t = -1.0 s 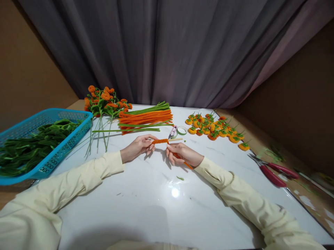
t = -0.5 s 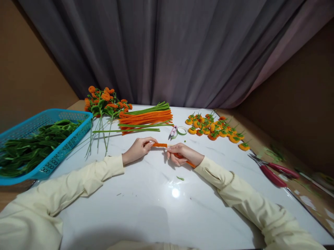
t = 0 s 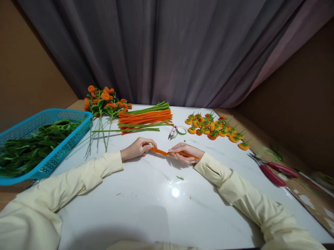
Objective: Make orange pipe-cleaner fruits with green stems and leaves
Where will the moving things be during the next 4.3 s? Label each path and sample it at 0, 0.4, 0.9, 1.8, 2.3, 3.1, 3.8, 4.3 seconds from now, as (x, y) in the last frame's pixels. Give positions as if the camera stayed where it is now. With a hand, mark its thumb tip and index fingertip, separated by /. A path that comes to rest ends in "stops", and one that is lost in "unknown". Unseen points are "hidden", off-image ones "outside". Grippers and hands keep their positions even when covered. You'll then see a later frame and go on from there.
orange pipe cleaner: (163, 153) (162, 154) (164, 142) (161, 158) (163, 149) (163, 143) (163, 157) (162, 155)
thin wooden stick: (168, 155) (167, 156) (169, 142) (165, 160) (168, 149) (169, 143) (167, 159) (169, 158)
left hand: (155, 147)/(156, 150) (153, 146)/(154, 149) (155, 141)/(158, 142) (154, 149)/(155, 153) (153, 144)/(156, 145) (153, 143)/(158, 143) (152, 151)/(157, 153) (150, 150)/(155, 149)
right hand: (170, 151)/(176, 158) (169, 152)/(176, 160) (166, 146)/(169, 156) (168, 157)/(175, 164) (167, 149)/(172, 158) (168, 148)/(167, 153) (171, 159)/(178, 164) (171, 155)/(177, 161)

